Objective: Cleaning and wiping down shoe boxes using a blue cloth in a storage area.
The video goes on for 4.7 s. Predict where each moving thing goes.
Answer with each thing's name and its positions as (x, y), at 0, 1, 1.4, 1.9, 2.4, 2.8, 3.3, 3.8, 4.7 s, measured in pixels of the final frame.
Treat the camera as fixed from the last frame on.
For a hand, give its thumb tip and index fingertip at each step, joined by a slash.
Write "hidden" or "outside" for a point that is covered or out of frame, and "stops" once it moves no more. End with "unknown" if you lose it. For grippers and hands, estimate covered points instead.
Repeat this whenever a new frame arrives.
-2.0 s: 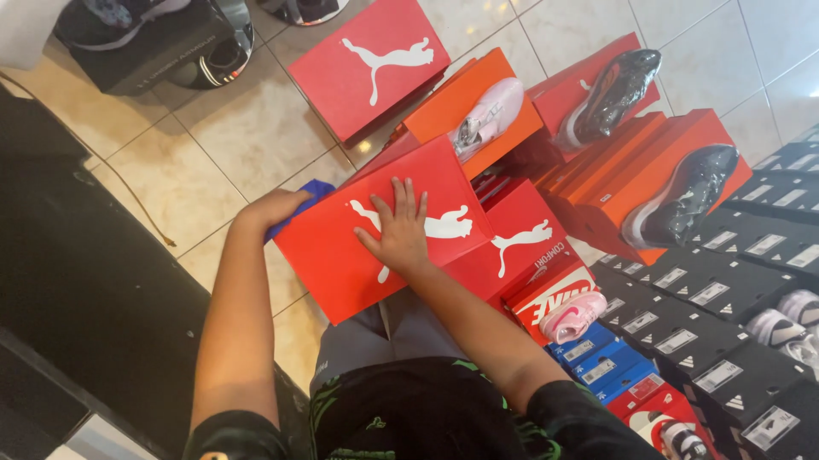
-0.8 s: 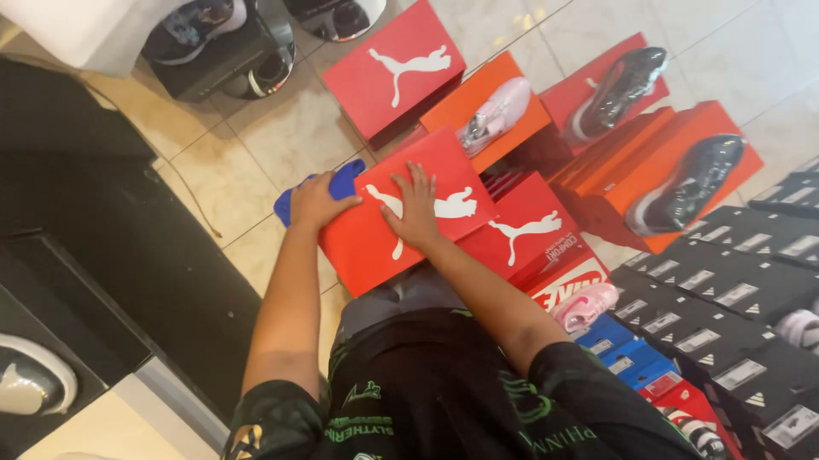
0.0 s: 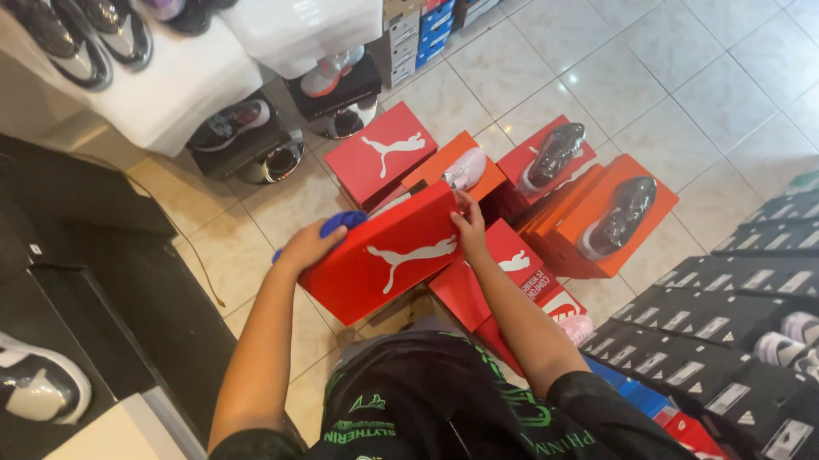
blue cloth: (335, 226) (450, 263) (456, 270) (447, 258) (458, 253) (464, 241) (458, 225) (451, 227) (448, 264)
red Puma shoe box: (381, 252) (425, 254) (439, 249) (410, 240) (407, 237) (406, 232) (407, 232) (406, 233) (410, 243)
left hand: (346, 227)/(335, 226) (466, 278)/(473, 255) (464, 293)/(480, 275) (459, 283)/(474, 266) (475, 281)/(487, 267) (480, 264)/(496, 245) (479, 230)/(488, 216) (470, 236)/(478, 222) (464, 284)/(476, 270)
right hand: (449, 211)/(458, 189) (514, 254)/(504, 251) (517, 254)/(501, 253) (486, 258)/(476, 258) (488, 265)/(480, 260) (488, 259)/(483, 262) (491, 263)/(479, 254) (490, 267)/(478, 257) (490, 273)/(479, 268)

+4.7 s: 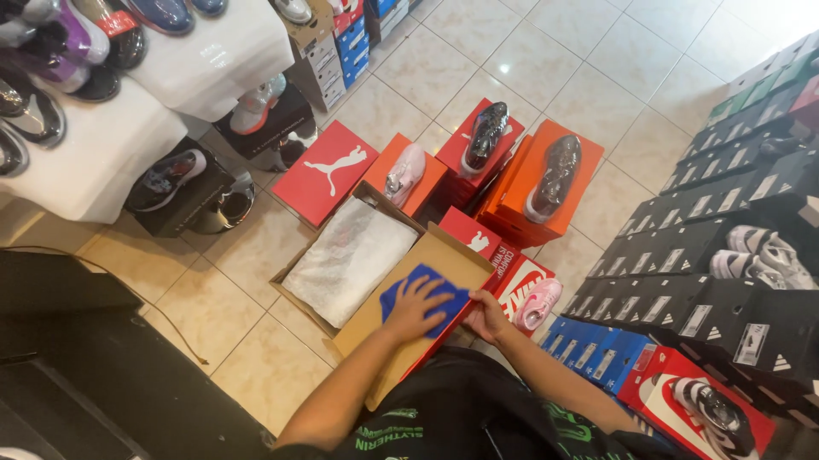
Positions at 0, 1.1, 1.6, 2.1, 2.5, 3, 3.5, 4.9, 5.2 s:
blue cloth: (425, 298) (423, 297) (406, 322) (416, 313) (444, 281) (388, 339) (382, 349) (370, 353) (372, 352)
left hand: (445, 315)/(453, 297) (446, 313)/(451, 291) (424, 339)/(431, 318) (437, 328)/(444, 305) (466, 294)/(471, 276) (406, 367)/(411, 331) (397, 374)/(402, 343) (386, 369)/(385, 346) (395, 372)/(395, 340)

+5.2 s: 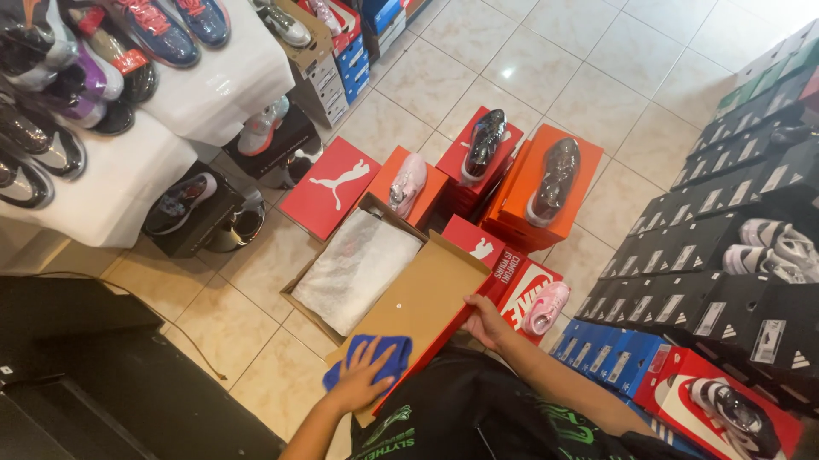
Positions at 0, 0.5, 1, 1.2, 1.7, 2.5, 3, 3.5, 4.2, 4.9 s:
blue cloth: (371, 359) (440, 272) (367, 349) (366, 368) (441, 278) (411, 314) (390, 327) (445, 294) (379, 330) (341, 354)
red Puma shoe box: (385, 293) (386, 292) (383, 291) (381, 293) (388, 293) (384, 289) (383, 287) (384, 292) (366, 288) (364, 291)
left hand: (394, 378)/(395, 346) (462, 282)/(464, 263) (386, 366)/(386, 336) (383, 393)/(392, 366) (461, 291)/(466, 271) (432, 326)/(431, 303) (413, 337)/(416, 313) (464, 314)/(472, 292) (404, 346)/(408, 321) (367, 367)/(368, 340)
right hand: (465, 298)/(454, 289) (466, 299)/(459, 289) (462, 297)/(455, 287) (462, 298)/(453, 288) (464, 302)/(456, 293) (468, 265)/(463, 232) outside unknown

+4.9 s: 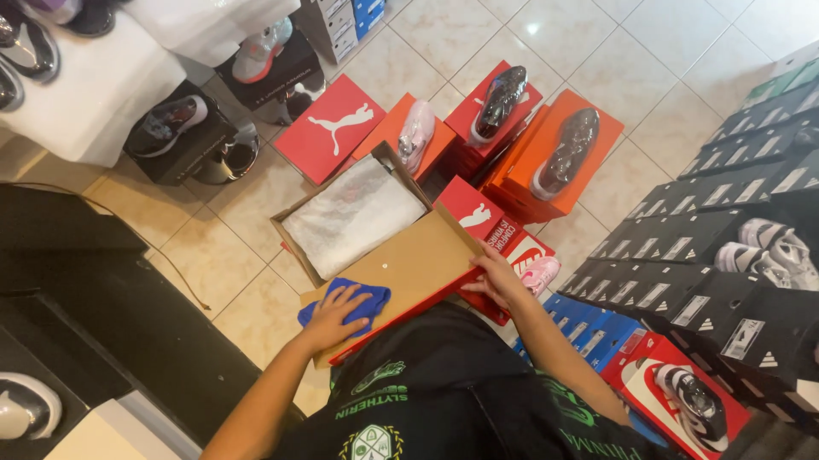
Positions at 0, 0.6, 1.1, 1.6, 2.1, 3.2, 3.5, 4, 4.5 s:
blue cloth: (347, 304) (425, 242) (367, 292) (440, 249) (355, 290) (376, 274) (432, 252) (293, 243) (288, 272)
red Puma shoe box: (379, 247) (382, 242) (385, 241) (389, 237) (388, 239) (394, 234) (393, 237) (392, 229) (388, 207)
left hand: (371, 320)/(375, 295) (445, 252)/(447, 233) (385, 313)/(394, 284) (455, 269)/(464, 248) (375, 315)/(383, 282) (393, 296)/(401, 270) (448, 273)/(455, 247) (302, 240)/(290, 231) (278, 249)/(291, 256)
right hand: (473, 261)/(476, 243) (469, 258)/(472, 237) (475, 260)/(477, 241) (480, 263)/(483, 241) (479, 259)/(482, 237) (482, 257)/(484, 236) (483, 258)/(486, 237) (485, 234)/(486, 220) (447, 174)/(475, 162)

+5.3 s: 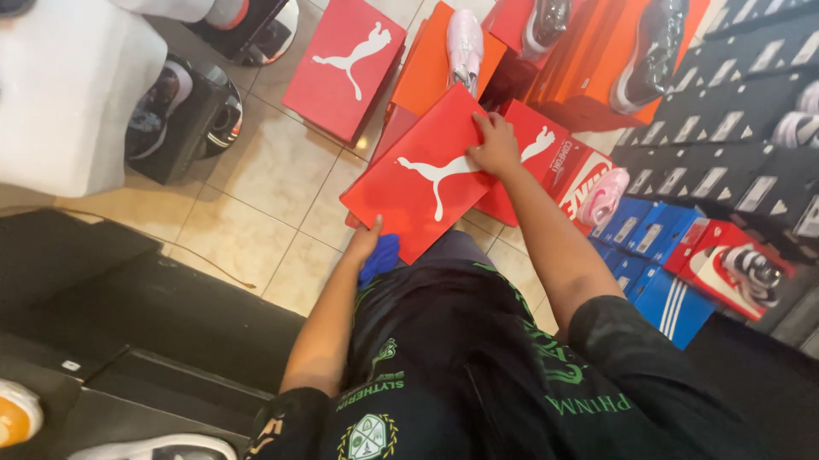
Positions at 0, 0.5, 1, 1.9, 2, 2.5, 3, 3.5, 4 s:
blue cloth: (380, 258) (378, 302) (351, 373) (197, 353) (219, 338) (238, 307) (238, 290) (241, 283) (262, 270)
red Puma shoe box: (422, 175) (425, 262) (385, 345) (110, 303) (128, 285) (153, 240) (168, 215) (192, 202) (227, 196)
left hand: (386, 207)/(378, 217) (380, 259)/(376, 266) (338, 341)/(345, 338) (177, 314)/(187, 318) (189, 305)/(197, 317) (222, 280)/(225, 281) (225, 264)/(228, 261) (228, 258)/(236, 258) (242, 252)/(246, 255)
right hand: (468, 146)/(476, 109) (464, 191)/(472, 180) (444, 234)/(439, 202) (257, 217)/(254, 188) (252, 209)/(256, 182) (280, 193)/(283, 167) (297, 176)/(294, 156) (308, 179)/(305, 165) (327, 174)/(320, 151)

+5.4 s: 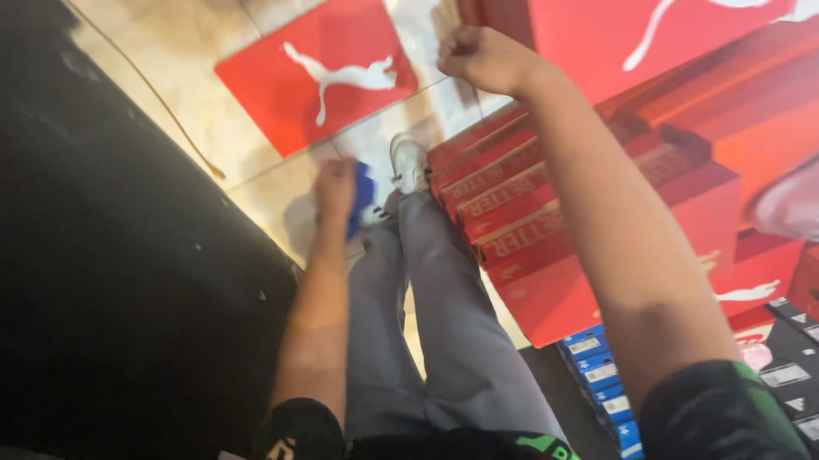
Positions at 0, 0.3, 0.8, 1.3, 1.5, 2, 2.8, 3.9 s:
blue cloth: (360, 197) (449, 131) (436, 117) (387, 156) (351, 241) (337, 417) (356, 437) (414, 446)
red Puma shoe box: (646, 32) (558, 17) (524, 15) (473, 38) (460, 99) (443, 327) (444, 389) outside
left hand: (346, 157)/(346, 164) (469, 85)/(439, 96) (476, 57)/(448, 62) (408, 99)/(398, 105) (361, 183)/(350, 154) (358, 369)/(361, 338) (382, 412)/(361, 361) (404, 444)/(409, 437)
right hand: (445, 64)/(444, 60) (580, 27)/(576, 14) (559, 1)/outside outside/(601, 3) (572, 45)/(611, 6) (568, 314)/(602, 265) (549, 310)/(582, 280) (491, 439)/(513, 427)

